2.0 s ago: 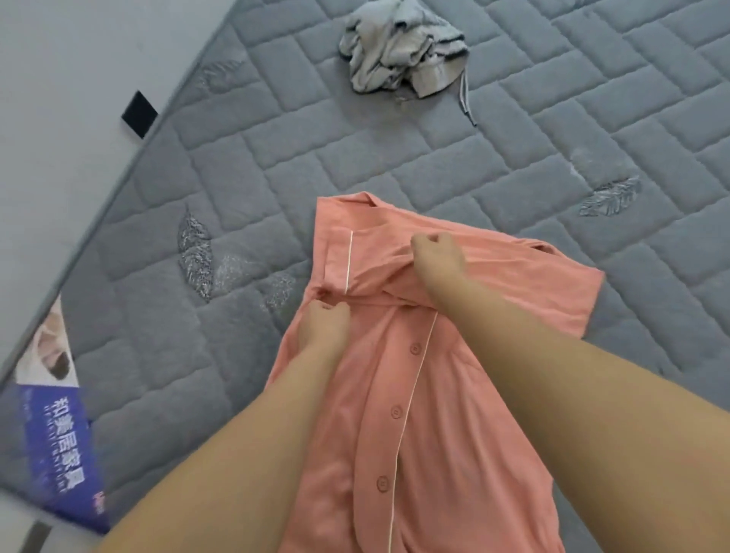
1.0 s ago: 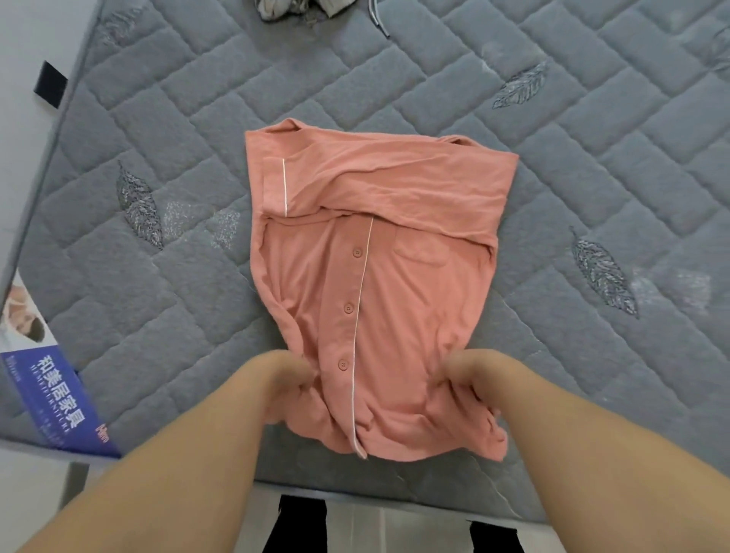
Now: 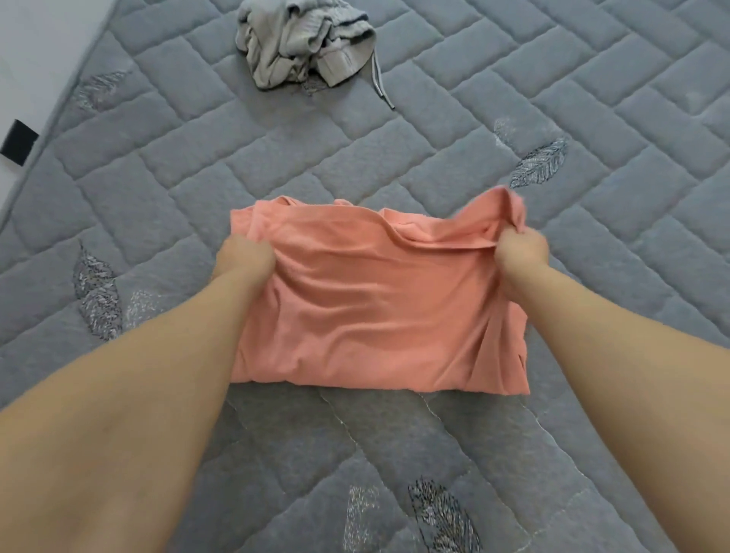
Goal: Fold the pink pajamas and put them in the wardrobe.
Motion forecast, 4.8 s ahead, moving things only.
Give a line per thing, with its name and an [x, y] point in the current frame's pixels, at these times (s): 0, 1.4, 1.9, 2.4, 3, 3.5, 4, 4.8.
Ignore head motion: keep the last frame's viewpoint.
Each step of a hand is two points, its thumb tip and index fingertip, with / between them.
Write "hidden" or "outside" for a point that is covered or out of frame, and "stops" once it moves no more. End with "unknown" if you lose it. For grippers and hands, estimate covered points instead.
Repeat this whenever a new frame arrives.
pink pajama top: [382, 302] [380, 297] [372, 271] [401, 273] [395, 288] [388, 291] [397, 295] [332, 321]
left hand: [258, 243]/[243, 247] [369, 206]/[362, 200] [513, 244]/[502, 233] [518, 262]/[512, 242] [463, 406]/[468, 306] [431, 380]/[468, 311] [373, 345]/[351, 282] [230, 315]/[239, 314]
right hand: [509, 227]/[503, 235] [486, 303]/[515, 303] [500, 393]/[501, 389] [499, 397]/[516, 393] [495, 399]/[513, 377] [591, 413]/[577, 387] [542, 357]/[545, 351] [244, 240]/[252, 240]

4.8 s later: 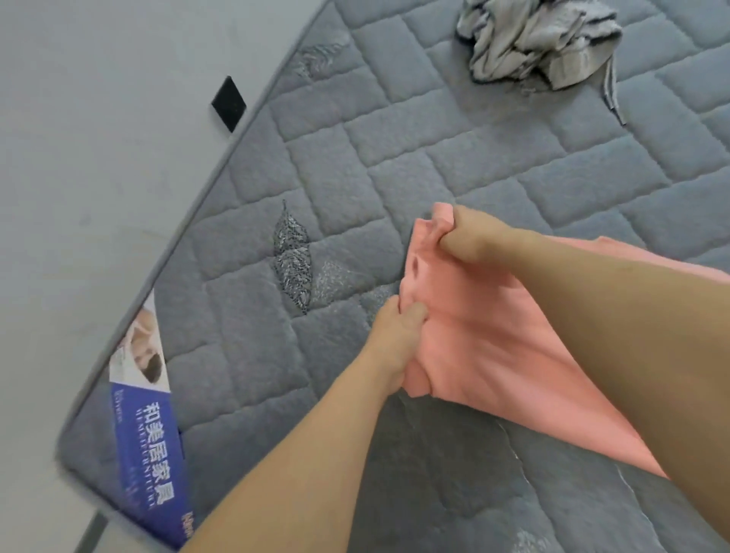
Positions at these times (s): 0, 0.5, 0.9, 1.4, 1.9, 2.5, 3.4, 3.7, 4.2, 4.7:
pink pajama top: [530, 348] [210, 240] [592, 286] [527, 439] [447, 373] [430, 379] hidden hidden hidden hidden
left hand: [423, 312]/[425, 312] [36, 111]/[51, 130] outside/[710, 489] [617, 531]/[598, 534] [374, 333]/[357, 337] [352, 389]/[363, 384] unknown
right hand: [440, 237]/[444, 237] outside outside [652, 409]/[623, 354] [426, 250]/[443, 250] [392, 280]/[403, 273] unknown

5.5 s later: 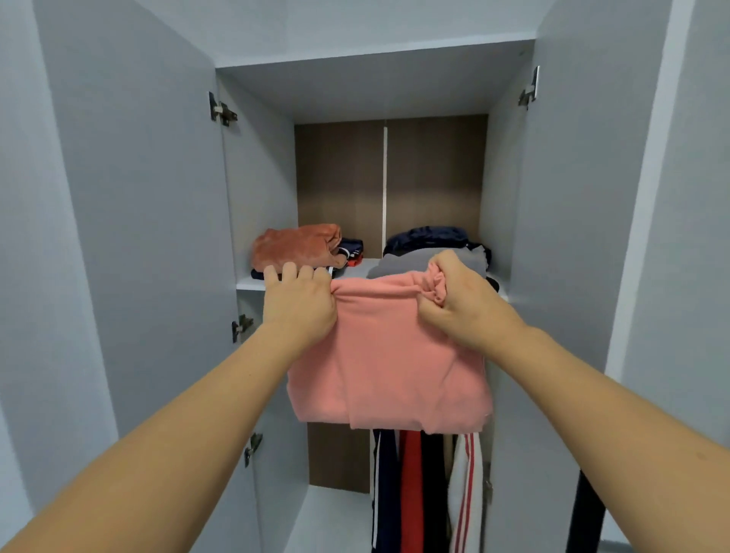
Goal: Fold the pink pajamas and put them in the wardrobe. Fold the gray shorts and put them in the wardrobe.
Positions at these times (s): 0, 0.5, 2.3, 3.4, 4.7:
pink pajama top: [390, 356] [392, 227] [435, 239] [378, 217] hidden
left hand: [320, 287]/[315, 286] [344, 183]/[342, 182] [421, 213]/[416, 211] [491, 159]/[495, 130] unknown
right hand: [419, 299]/[429, 286] [435, 187]/[433, 177] [447, 209]/[454, 213] [542, 159]/[560, 117] unknown

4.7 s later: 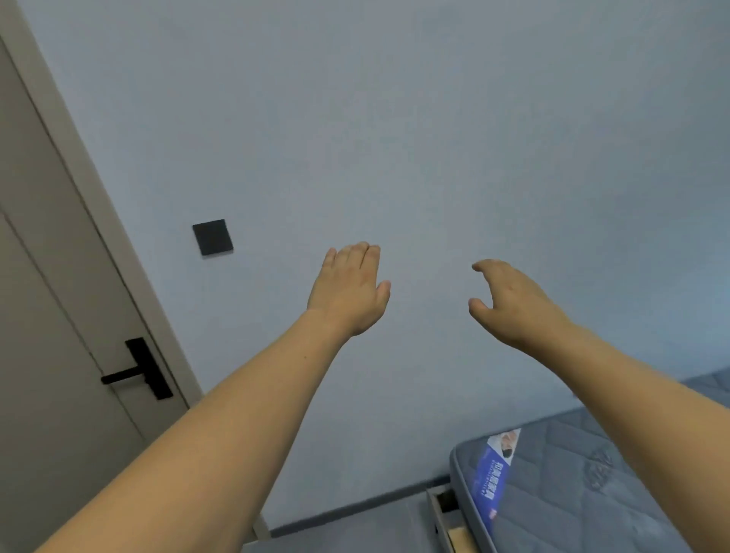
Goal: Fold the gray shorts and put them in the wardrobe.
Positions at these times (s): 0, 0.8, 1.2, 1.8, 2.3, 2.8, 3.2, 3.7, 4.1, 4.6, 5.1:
gray shorts: hidden outside outside outside outside outside outside [689, 516] [607, 423] [597, 444] [641, 433]
left hand: [383, 277]/[372, 244] [617, 406]/[613, 385] [681, 500]/[680, 479] outside outside outside outside [666, 493]/[674, 504] [579, 343]/[580, 345] [564, 343]/[563, 352] [582, 336]/[574, 344]
right hand: [472, 296]/[475, 263] [708, 448]/[721, 437] outside outside outside outside outside outside [619, 443]/[628, 433] [673, 482]/[683, 489] [675, 474]/[673, 486]

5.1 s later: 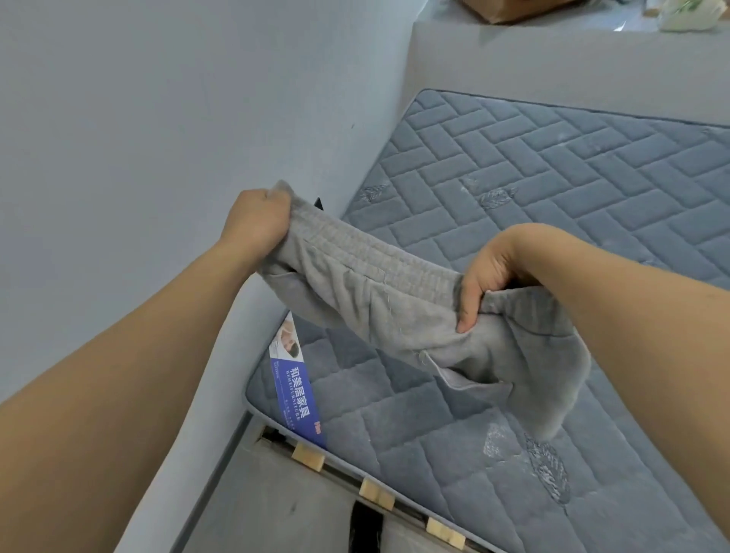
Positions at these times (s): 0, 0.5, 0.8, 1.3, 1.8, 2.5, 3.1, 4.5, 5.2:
gray shorts: [422, 314] [431, 331] [435, 337] [428, 339] [421, 342] [420, 330] [479, 367] [483, 369] [475, 346]
left hand: [278, 189]/[276, 212] [367, 199]/[361, 213] [409, 264]/[402, 251] [407, 307]/[397, 284] [339, 324]/[322, 320] [337, 319]/[330, 322] [539, 429]/[532, 425] [430, 350]/[437, 350] [437, 306]/[433, 307]
right hand: [470, 337]/[477, 356] [500, 312]/[517, 306] [463, 296]/[469, 278] [458, 321]/[465, 299] [399, 261]/[412, 243] [414, 255]/[412, 244] [545, 300]/[546, 280] [538, 370]/[532, 364] [518, 320]/[530, 328]

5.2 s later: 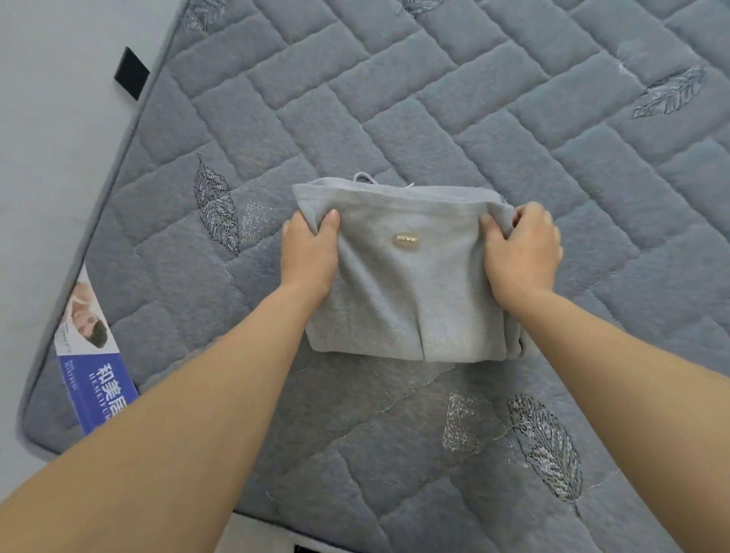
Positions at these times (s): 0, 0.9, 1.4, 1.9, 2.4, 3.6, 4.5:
gray shorts: [413, 274] [225, 262] hidden hidden hidden hidden hidden
left hand: [334, 209]/[330, 212] [152, 183]/[189, 210] unknown
right hand: [487, 211]/[511, 222] [251, 148]/[278, 181] unknown

